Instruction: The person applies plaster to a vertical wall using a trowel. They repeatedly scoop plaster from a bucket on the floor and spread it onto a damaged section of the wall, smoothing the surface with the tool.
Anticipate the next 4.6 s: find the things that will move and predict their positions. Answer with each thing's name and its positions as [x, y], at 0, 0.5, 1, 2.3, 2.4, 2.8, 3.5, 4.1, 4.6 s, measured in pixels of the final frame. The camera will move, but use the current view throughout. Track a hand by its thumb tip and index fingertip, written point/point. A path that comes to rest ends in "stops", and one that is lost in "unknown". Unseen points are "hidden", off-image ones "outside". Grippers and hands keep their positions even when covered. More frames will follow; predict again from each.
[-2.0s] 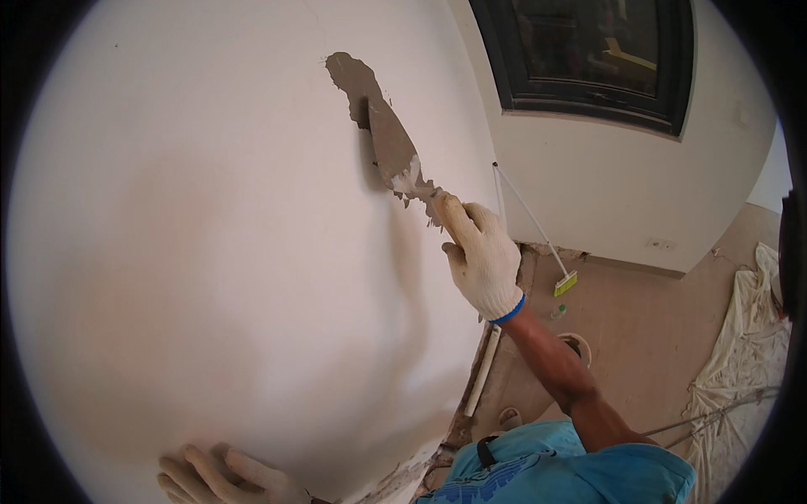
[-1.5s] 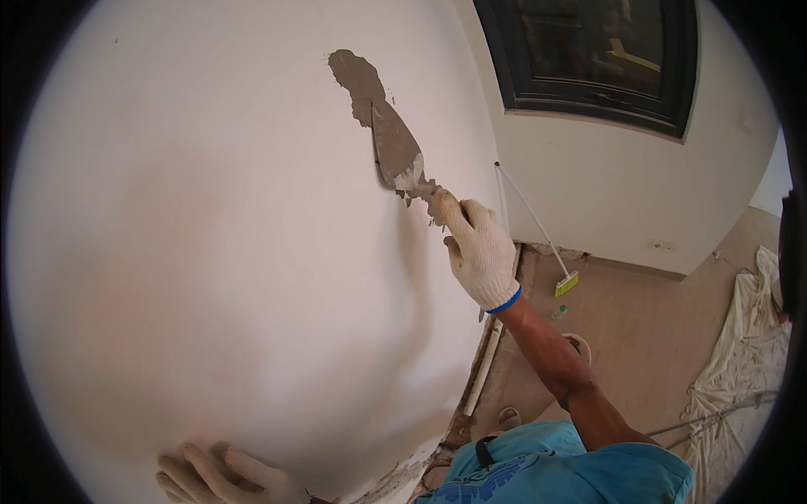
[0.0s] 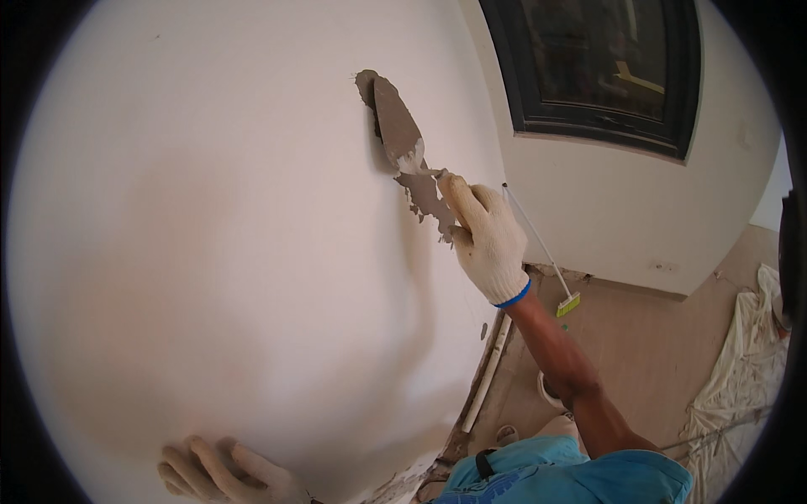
pointed metal trowel with wooden handle: [407, 147] [411, 156] [398, 133] [418, 183] [422, 190] [468, 188] [419, 184] [425, 179] [427, 173]
left hand: [219, 447]/[234, 462] [217, 448]/[229, 456] [220, 449]/[232, 461] [214, 450]/[236, 460] [214, 449]/[236, 460] [222, 450]/[219, 455] [219, 451]/[235, 464] [228, 451]/[185, 437] [218, 452]/[233, 460]
right hand: [465, 227]/[452, 181] [462, 238]/[458, 189] [460, 211]/[448, 162] [465, 255]/[454, 214] [470, 260]/[459, 220] [494, 264]/[514, 214] [469, 247]/[471, 204] [469, 241]/[473, 198] [467, 239]/[473, 196]

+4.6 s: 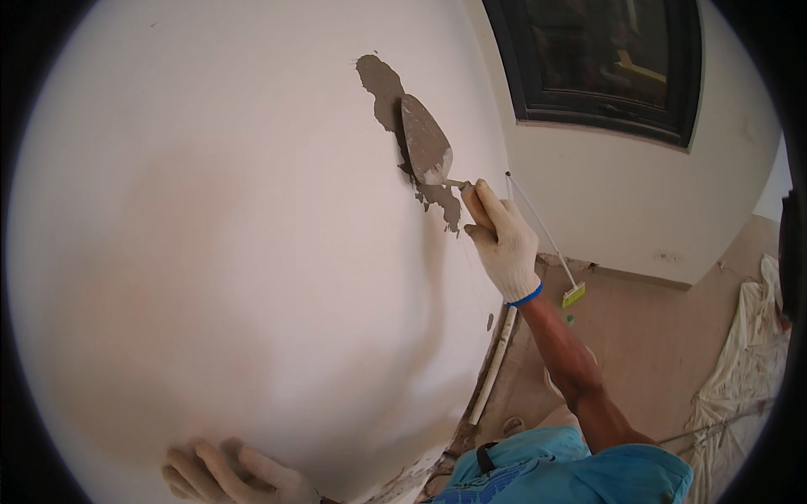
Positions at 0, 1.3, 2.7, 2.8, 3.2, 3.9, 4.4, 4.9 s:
pointed metal trowel with wooden handle: [432, 161] [413, 148] [418, 180] [425, 168] [409, 166] [409, 150] [411, 182] [418, 167]
right hand: [474, 228]/[480, 184] [462, 220]/[467, 172] [463, 244]/[472, 195] [465, 236]/[476, 187] [457, 234]/[464, 183] [456, 221]/[465, 170] [464, 243]/[469, 191] [461, 232]/[467, 187]

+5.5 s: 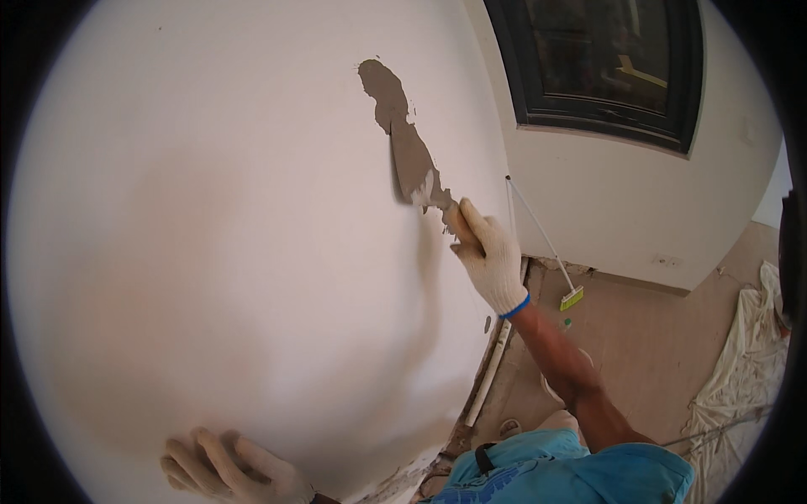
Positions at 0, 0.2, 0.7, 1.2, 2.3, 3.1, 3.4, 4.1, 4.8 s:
pointed metal trowel with wooden handle: [419, 183] [431, 192] [432, 195] [430, 183] [429, 181] [424, 166] [424, 183] [454, 248] [566, 360]
left hand: [219, 438]/[233, 444] [217, 440]/[235, 446] [233, 449]/[192, 429] [230, 447]/[192, 428] [231, 449]/[192, 430] [233, 449]/[192, 432] [231, 447]/[192, 429] [231, 447]/[194, 432] [258, 411]/[224, 390]
right hand: [460, 247]/[467, 201] [467, 256]/[477, 210] [470, 255]/[477, 213] [476, 240]/[478, 197] [475, 241]/[480, 197] [462, 235]/[471, 188] [464, 244]/[469, 199] [486, 302]/[493, 264] [576, 388]/[581, 364]

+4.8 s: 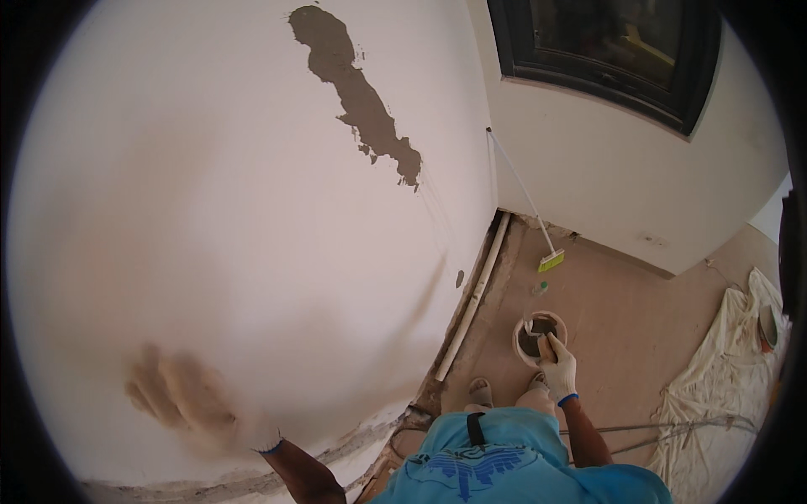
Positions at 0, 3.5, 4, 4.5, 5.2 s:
pointed metal trowel with wooden handle: [533, 328] [530, 354] [540, 342] [504, 241] [401, 127]
right hand: [541, 359]/[550, 334] [549, 371]/[546, 366] [562, 373]/[555, 358] [544, 317]/[525, 270] [451, 214]/[458, 151]

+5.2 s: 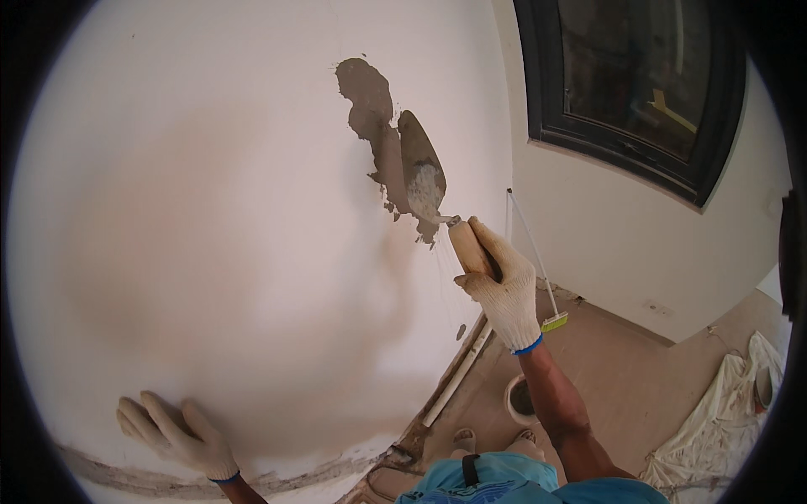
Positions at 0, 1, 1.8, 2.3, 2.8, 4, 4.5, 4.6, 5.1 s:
pointed metal trowel with wooden handle: [426, 190] [402, 190] [408, 221] [399, 171] [402, 204] [408, 203] [391, 192] [393, 209] [405, 189]
left hand: [173, 405]/[137, 390] [185, 411]/[146, 399] [188, 407]/[176, 417] [186, 411]/[177, 417] [187, 411]/[169, 414] [185, 410]/[171, 416] [181, 411]/[159, 408] [181, 409]/[172, 416] [184, 412]/[152, 402]
right hand: [461, 280]/[476, 221] [431, 272]/[444, 218] [435, 305]/[446, 253] [431, 263]/[440, 211] [436, 288]/[442, 237] [443, 284]/[452, 233] [425, 279]/[432, 227] [430, 291]/[441, 241] [436, 273]/[446, 226]

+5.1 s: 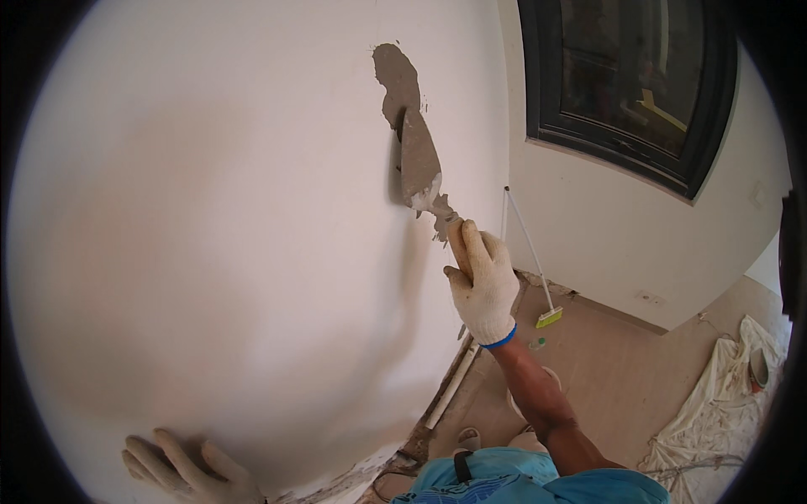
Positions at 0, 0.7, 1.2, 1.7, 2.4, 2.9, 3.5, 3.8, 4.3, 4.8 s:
pointed metal trowel with wooden handle: [422, 185] [421, 177] [428, 180] [421, 170] [417, 142] [428, 159] [420, 172] [411, 141] [419, 150] [408, 197]
left hand: [198, 445]/[160, 437] [197, 438]/[195, 456] [194, 438]/[197, 457] [193, 440]/[197, 456] [199, 440]/[196, 454] [195, 442]/[194, 449] [204, 443]/[181, 444] [206, 441]/[179, 443] [208, 445]/[190, 448] [198, 438]/[196, 456]
right hand: [455, 271]/[467, 222] [455, 260]/[457, 216] [459, 261]/[463, 215] [454, 257]/[464, 208] [450, 235]/[462, 183] [459, 246]/[470, 197] [453, 258]/[465, 206] [446, 232]/[459, 178] [449, 239]/[466, 186] [451, 276]/[461, 228]

